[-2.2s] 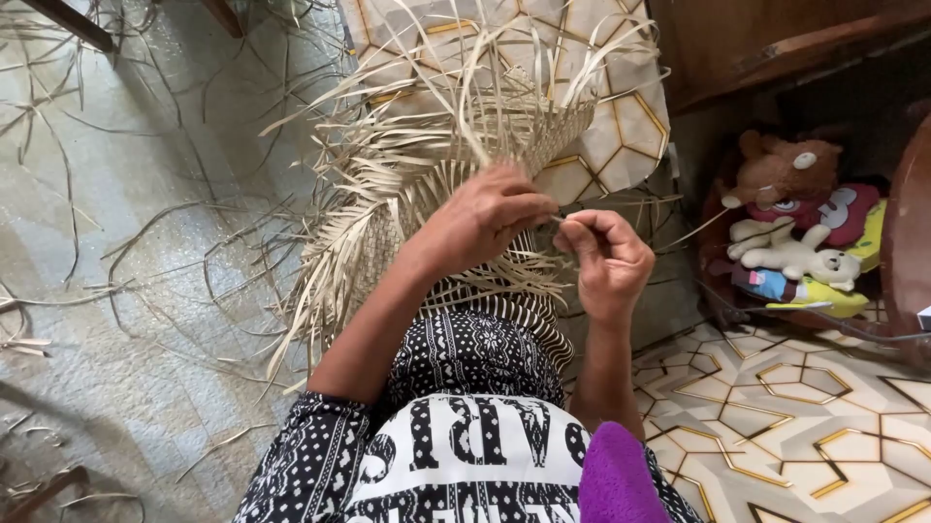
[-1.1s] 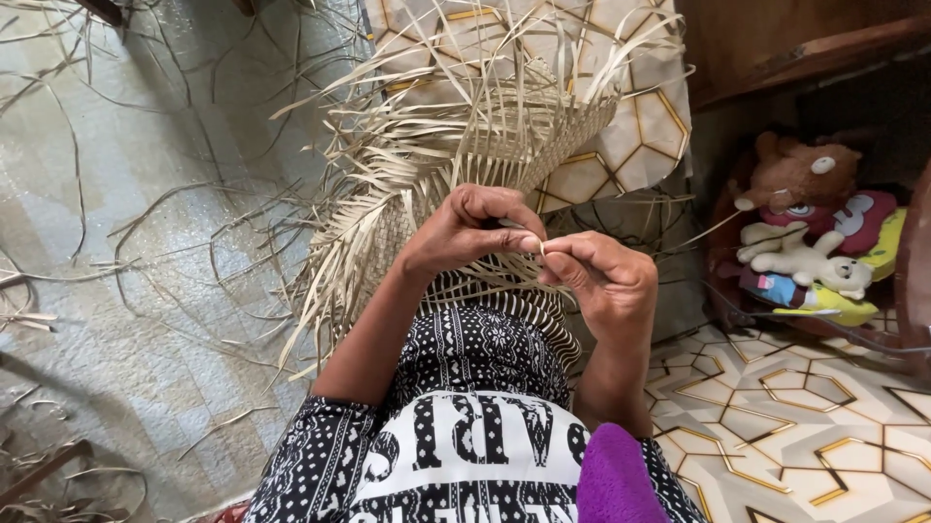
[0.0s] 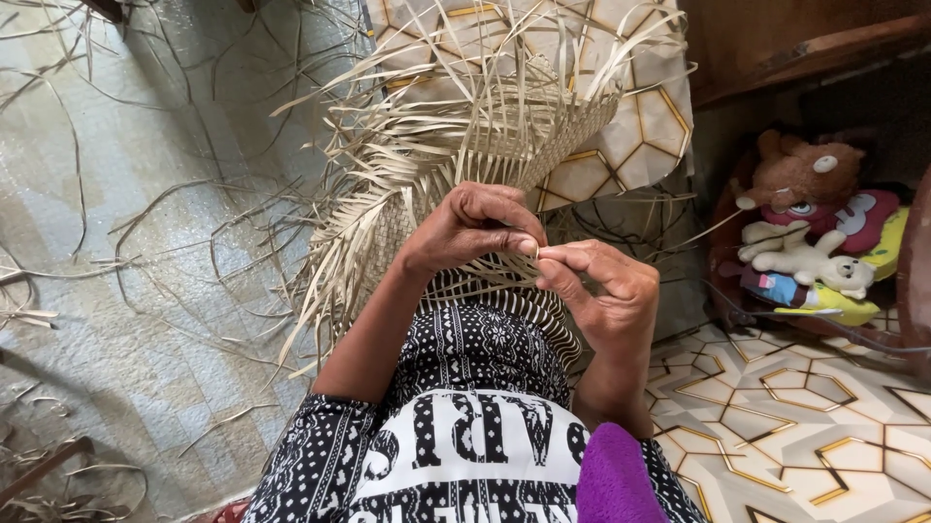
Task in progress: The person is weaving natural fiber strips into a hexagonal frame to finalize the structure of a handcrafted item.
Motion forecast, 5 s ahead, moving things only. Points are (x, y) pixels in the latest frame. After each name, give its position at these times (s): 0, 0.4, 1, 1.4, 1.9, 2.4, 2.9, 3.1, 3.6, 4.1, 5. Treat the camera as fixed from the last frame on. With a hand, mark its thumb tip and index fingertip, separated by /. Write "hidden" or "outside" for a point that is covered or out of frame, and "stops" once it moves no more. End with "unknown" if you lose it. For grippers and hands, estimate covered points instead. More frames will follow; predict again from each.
right hand: (534, 263)/(541, 258) (534, 262)/(541, 262) (538, 262)/(538, 257) (538, 260)/(538, 256) (537, 256)/(539, 254) (543, 250)/(543, 253) (541, 247)/(542, 250) (546, 246)/(545, 248) (543, 261)/(543, 256) stops

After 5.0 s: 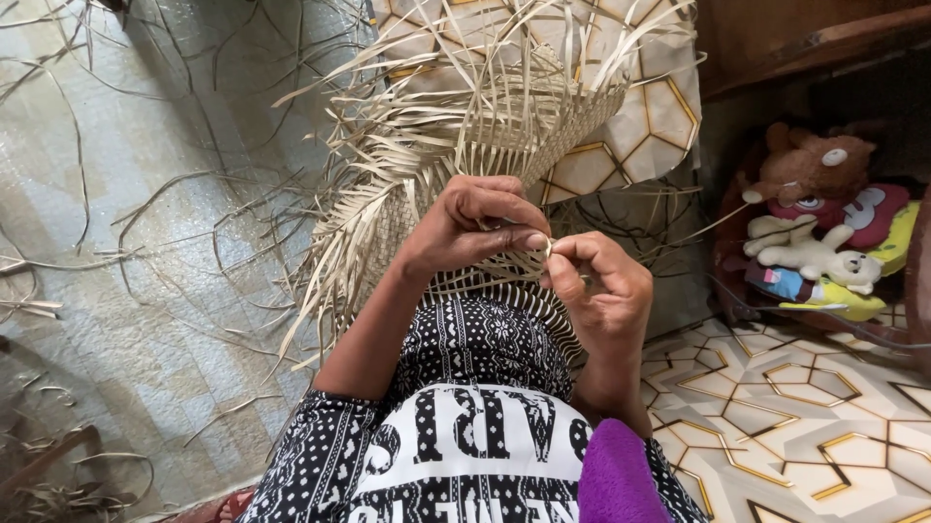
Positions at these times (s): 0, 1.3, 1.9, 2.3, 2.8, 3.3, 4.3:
thin palm-leaf strip: (550, 247) (569, 208) (566, 213) (571, 213) (548, 209) (538, 220) (521, 67)
left hand: (541, 245)/(547, 235) (543, 243)/(551, 240) (539, 256)/(549, 261) (542, 246)/(550, 250) (543, 238)/(552, 234) (538, 238)/(541, 236) (479, 156)/(465, 153)
right hand: (550, 256)/(551, 257) (554, 244)/(553, 248) (565, 254)/(562, 276) (557, 244)/(570, 236) (559, 239)/(562, 240) (555, 238)/(553, 238) (553, 166)/(543, 148)

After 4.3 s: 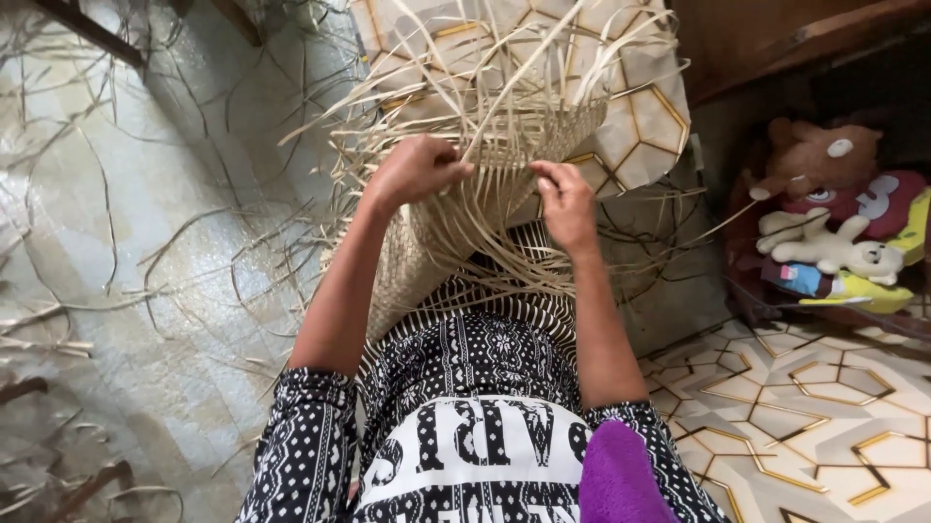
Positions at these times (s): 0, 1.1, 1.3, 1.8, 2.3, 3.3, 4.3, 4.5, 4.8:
partly woven palm-leaf mat: (465, 196) (457, 194) (452, 190) (451, 186) (453, 185) (440, 192) stops
thin palm-leaf strip: hidden hidden hidden (624, 201) (580, 266) (281, 218) (502, 205) (503, 209) (504, 215)
right hand: (542, 183)/(531, 168) (517, 162)/(524, 171) (530, 157)/(522, 166) (800, 249)/(772, 240) (522, 172)/(521, 155) (511, 183)/(504, 176) (522, 204)/(514, 206) (523, 207)/(514, 217) (514, 216)/(517, 224)

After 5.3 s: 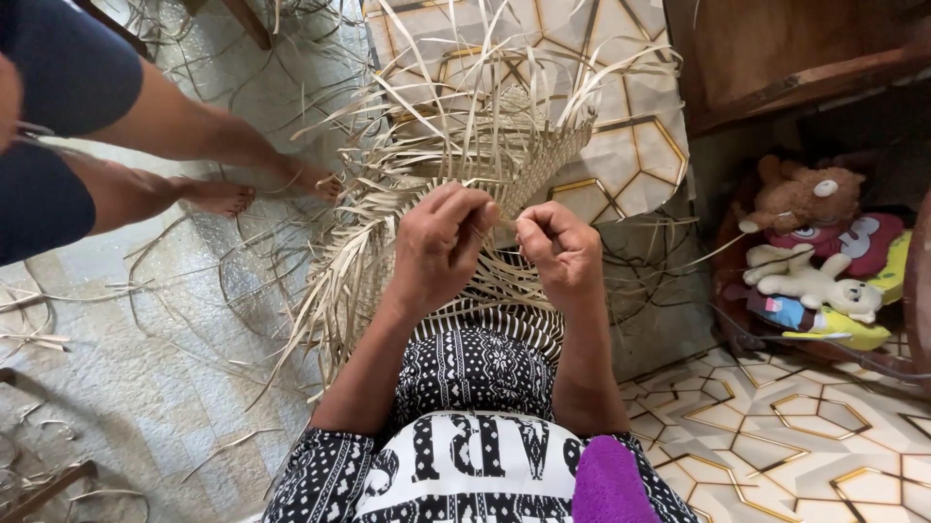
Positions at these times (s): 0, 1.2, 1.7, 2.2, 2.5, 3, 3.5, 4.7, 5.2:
thin palm-leaf strip: (508, 224) (524, 258) (525, 262) (526, 266) (526, 269) (526, 269) (525, 267) (524, 267) (534, 247)
left hand: (486, 206)/(494, 210) (517, 261)/(513, 267) (520, 265)/(517, 265) (520, 261)/(521, 261) (522, 264)/(524, 264) (522, 265)/(520, 267) (520, 261)/(519, 264) (519, 266)/(519, 270) (525, 245)/(529, 241)
right hand: (524, 220)/(519, 232) (533, 264)/(529, 266) (531, 272)/(529, 273) (529, 276)/(537, 278) (535, 271)/(537, 281) (527, 276)/(533, 280) (527, 270)/(531, 275) (533, 271)/(534, 271) (544, 254)/(536, 254)

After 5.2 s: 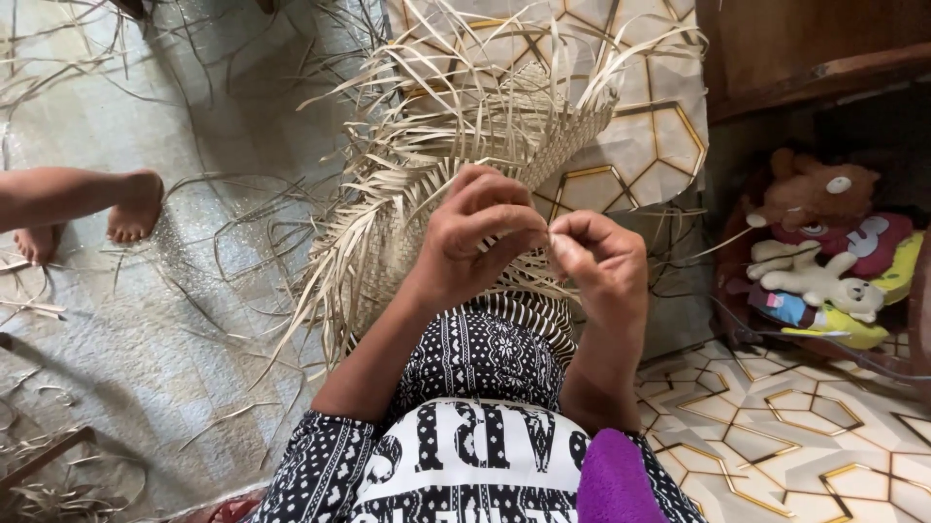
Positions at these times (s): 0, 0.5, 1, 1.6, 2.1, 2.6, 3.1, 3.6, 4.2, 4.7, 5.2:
partly woven palm-leaf mat: (463, 182) (463, 182) (463, 182) (463, 182) (463, 182) (463, 182) (465, 193) (462, 191) (479, 211) stops
thin palm-leaf strip: (548, 237) (517, 216) (516, 208) (498, 203) (385, 182) hidden hidden hidden hidden hidden hidden
left hand: (540, 235)/(545, 231) (514, 210)/(518, 207) (497, 196)/(508, 202) (464, 170)/(478, 183) (195, 127)/(205, 137) (267, 128)/(255, 101) (460, 155)/(447, 152) (445, 153)/(443, 159) (487, 170)/(485, 171) (478, 170)/(487, 179) (476, 174)/(477, 181)
right hand: (557, 246)/(548, 244) (523, 222)/(521, 221) (524, 212)/(521, 220) (522, 220)/(522, 226) (537, 229)/(541, 236) (642, 223)/(673, 208) (557, 220)/(564, 214) (524, 185)/(523, 186) (552, 211)/(557, 222) (514, 153)/(510, 155) (523, 143)/(519, 143)

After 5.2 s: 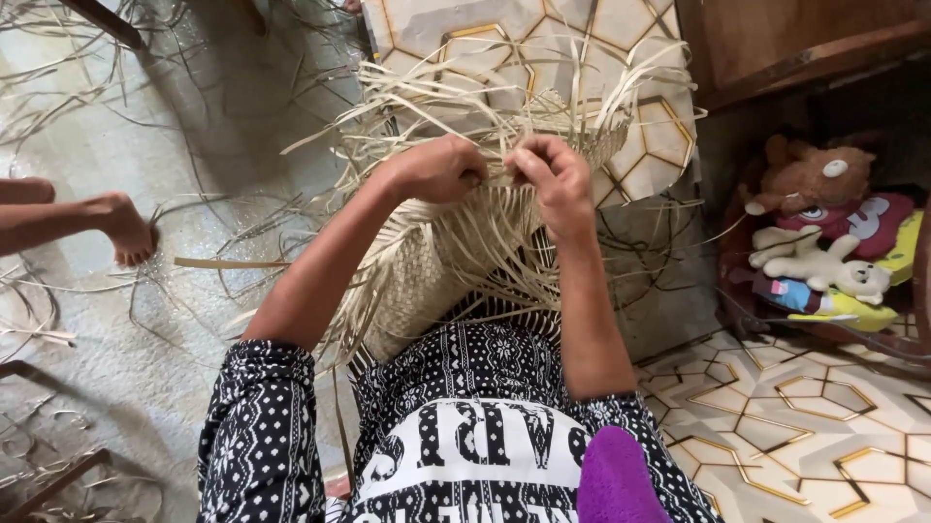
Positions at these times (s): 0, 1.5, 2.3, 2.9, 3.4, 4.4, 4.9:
right hand: (513, 155)/(510, 155) (504, 161)/(509, 161) (515, 199)/(517, 215) (488, 215)/(492, 228) (505, 190)/(507, 191) (511, 194)/(520, 209) (495, 196)/(500, 210)

